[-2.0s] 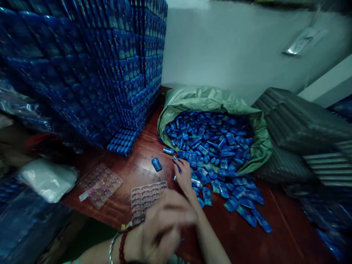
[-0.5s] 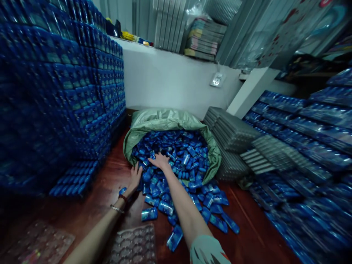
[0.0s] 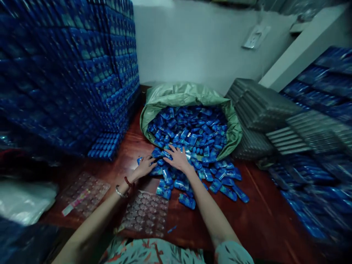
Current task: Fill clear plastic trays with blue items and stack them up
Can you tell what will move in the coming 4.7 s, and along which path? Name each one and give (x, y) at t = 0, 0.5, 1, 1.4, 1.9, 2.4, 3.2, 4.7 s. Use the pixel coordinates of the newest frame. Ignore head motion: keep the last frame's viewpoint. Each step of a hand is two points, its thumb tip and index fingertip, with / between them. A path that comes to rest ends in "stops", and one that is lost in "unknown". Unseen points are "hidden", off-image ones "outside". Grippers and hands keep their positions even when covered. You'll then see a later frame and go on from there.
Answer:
clear plastic tray: (146, 213) (146, 214) (154, 205) (156, 209) (147, 213) (150, 204) (148, 208) (144, 204)
small blue bottle: hidden hidden hidden (163, 176) (164, 185) (158, 182) (150, 186) hidden
small blue bottle: hidden hidden hidden hidden (156, 179) (156, 179) (156, 179) (142, 186)
left hand: (156, 162)/(158, 159) (133, 190)/(134, 188) (156, 211)/(157, 194) (149, 202)/(151, 191) (143, 167)/(143, 165) (144, 200)/(142, 190) (146, 198)/(149, 188) (146, 197)/(146, 188)
right hand: (164, 158)/(164, 149) (168, 175)/(164, 170) (150, 176)/(147, 167) (170, 170)/(170, 168) (165, 186)/(165, 182) (166, 183)/(164, 179) (155, 192)/(154, 187) (150, 189)/(144, 186)

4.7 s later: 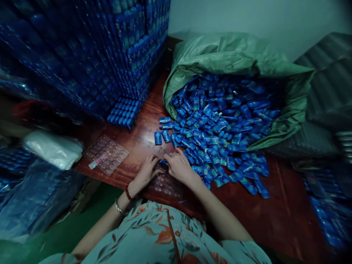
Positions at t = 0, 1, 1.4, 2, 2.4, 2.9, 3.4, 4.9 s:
clear plastic tray: (167, 181) (166, 183) (166, 183) (166, 183) (166, 183) (174, 181) (172, 178) (168, 173)
small blue bottle: (163, 162) (169, 164) (169, 164) (169, 164) (169, 164) (169, 164) (169, 164) (169, 157)
small blue bottle: (158, 138) (156, 138) (141, 149) (154, 167) (157, 172) (166, 168) (167, 166) hidden
small blue bottle: (167, 136) (165, 135) (174, 188) (185, 180) (180, 175) (177, 173) (175, 171) hidden
left hand: (162, 170)/(163, 161) (161, 140)/(161, 134) (146, 149)/(144, 146) (149, 168)/(151, 164) (153, 173)/(156, 167) (158, 170)/(166, 167) (161, 170)/(169, 167) (157, 162)/(168, 157)
right hand: (168, 164)/(162, 160) (166, 139)/(164, 130) (175, 189)/(174, 182) (185, 176)/(186, 171) (181, 178)/(181, 171) (178, 175)/(178, 171) (179, 173)/(177, 168) (172, 164)/(167, 154)

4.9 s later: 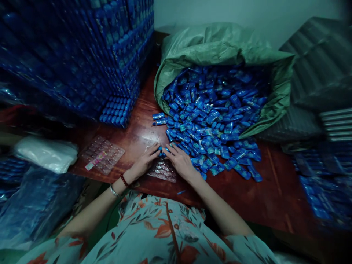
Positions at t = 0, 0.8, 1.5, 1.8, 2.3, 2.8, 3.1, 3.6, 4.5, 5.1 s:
clear plastic tray: (162, 165) (159, 164) (159, 164) (159, 164) (158, 159) (163, 157) stops
small blue bottle: hidden (174, 139) (179, 134) (145, 148) (152, 154) (158, 154) hidden hidden (157, 152) (157, 152)
small blue bottle: hidden (181, 151) (173, 177) (178, 168) (164, 156) (166, 152) (163, 154) (164, 154) stops
small blue bottle: (160, 122) (160, 122) (160, 122) (160, 122) (160, 122) (160, 122) (160, 122) (160, 122) (158, 117) (152, 157)
small blue bottle: hidden hidden hidden hidden hidden hidden hidden hidden (182, 156) (166, 159)
left hand: (153, 157)/(163, 152) (171, 146)/(171, 147) (175, 140)/(175, 135) (147, 151)/(144, 142) (147, 156)/(152, 152) (152, 156)/(159, 151) (154, 155)/(161, 154) (153, 158)/(162, 153) (158, 122)/(160, 114) (148, 159)/(150, 155)
right hand: (168, 158)/(162, 149) (183, 154)/(183, 148) (173, 178)/(173, 173) (180, 169)/(176, 165) (169, 160)/(165, 156) (169, 156)/(165, 155) (170, 156)/(165, 154) (165, 156)/(160, 152) (184, 160)/(181, 149) (169, 162)/(164, 159)

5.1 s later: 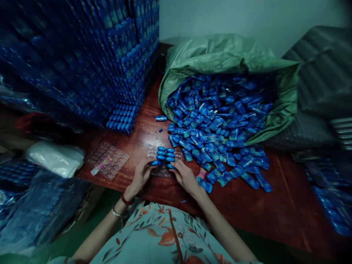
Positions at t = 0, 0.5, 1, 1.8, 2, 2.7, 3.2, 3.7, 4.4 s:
small blue bottle: (161, 118) (161, 118) (161, 118) (157, 132) (160, 134) (156, 134) (146, 166) (159, 171) hidden
small blue bottle: hidden hidden hidden hidden hidden (188, 137) (179, 176) (166, 174) hidden
left hand: (152, 165)/(154, 160) (158, 168)/(164, 165) (163, 130)/(164, 129) (113, 206)/(111, 203) (111, 178)/(110, 173) (154, 134)/(156, 130) (143, 167)/(146, 161) (155, 176)/(164, 172) (173, 166)/(180, 160)
right hand: (173, 169)/(168, 166) (170, 169)/(165, 167) (169, 165)/(167, 159) (160, 139)/(155, 132) (172, 138)/(168, 137) (184, 140)/(182, 133) (175, 179)/(175, 177) (173, 177)/(169, 175) (192, 180)/(194, 177)

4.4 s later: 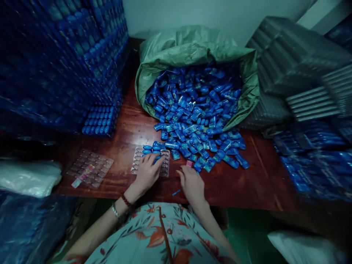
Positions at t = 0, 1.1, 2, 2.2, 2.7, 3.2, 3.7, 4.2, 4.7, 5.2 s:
small blue bottle: hidden (128, 173) (144, 172) (144, 173) (145, 179) (146, 184) stops
small blue bottle: hidden (158, 173) (154, 172) (156, 183) stops
small blue bottle: hidden hidden hidden hidden hidden hidden (176, 149) (146, 139) (132, 161) (137, 156)
small blue bottle: hidden hidden hidden hidden (184, 153) (182, 166) (182, 165) (181, 168) (177, 156) (170, 156)
left hand: (158, 162)/(164, 156) (124, 175)/(122, 170) (143, 180)/(151, 174) (147, 176)/(149, 164) (161, 165)/(162, 150) (169, 152)/(173, 150) (175, 157)/(179, 147) (151, 143)/(148, 136) (135, 163)/(134, 160) (135, 160)/(137, 158)
right hand: (179, 172)/(181, 169) (163, 177)/(157, 172) (155, 179)/(150, 170) (173, 156)/(171, 147) (183, 153)/(182, 148) (181, 170)/(183, 163) (184, 167)/(185, 166) (182, 169)/(184, 166) (180, 161)/(180, 154) (175, 157)/(173, 153)

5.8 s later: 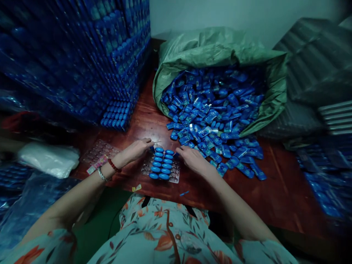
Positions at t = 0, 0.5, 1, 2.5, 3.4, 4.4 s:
clear plastic tray: (162, 165) (161, 169) (160, 186) (159, 179) (163, 167) (164, 169)
small blue bottle: (152, 149) (151, 155) (150, 161) (149, 159) (149, 154) (149, 154)
small blue bottle: (176, 153) (176, 156) (175, 168) (174, 162) (177, 154) (177, 154)
left hand: (146, 149)/(152, 150) (149, 155)/(156, 150) (150, 179)/(152, 164) (151, 173)/(151, 162) (154, 169)/(153, 156) (170, 171)/(178, 163)
right hand: (183, 154)/(176, 155) (178, 159)/(173, 155) (180, 182)/(170, 173) (181, 168)/(173, 161) (165, 186)/(161, 176) (158, 186)/(157, 183)

